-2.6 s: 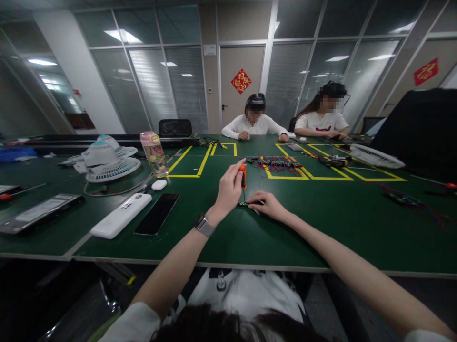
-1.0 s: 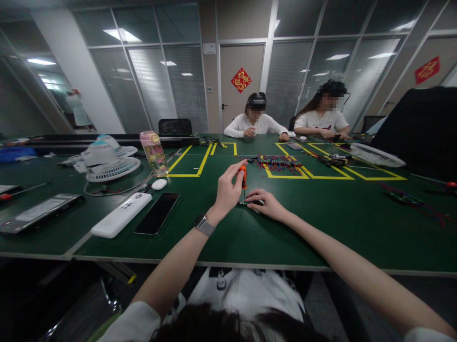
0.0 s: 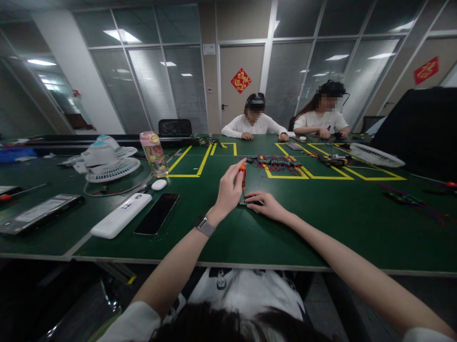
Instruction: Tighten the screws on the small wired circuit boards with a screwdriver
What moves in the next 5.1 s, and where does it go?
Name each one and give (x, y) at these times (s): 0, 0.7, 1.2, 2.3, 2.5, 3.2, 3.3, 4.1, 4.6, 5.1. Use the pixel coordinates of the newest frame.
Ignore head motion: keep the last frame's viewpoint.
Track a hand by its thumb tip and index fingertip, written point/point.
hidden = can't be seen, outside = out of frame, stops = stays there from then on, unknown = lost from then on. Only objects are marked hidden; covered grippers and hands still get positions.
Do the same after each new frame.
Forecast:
left hand: (243, 172)/(249, 161) (247, 173)/(251, 167) (247, 173)/(250, 166) (245, 172)/(250, 165) (245, 173)/(251, 161) (250, 175)/(251, 170) (249, 175)/(250, 169) (244, 172)/(250, 161) stops

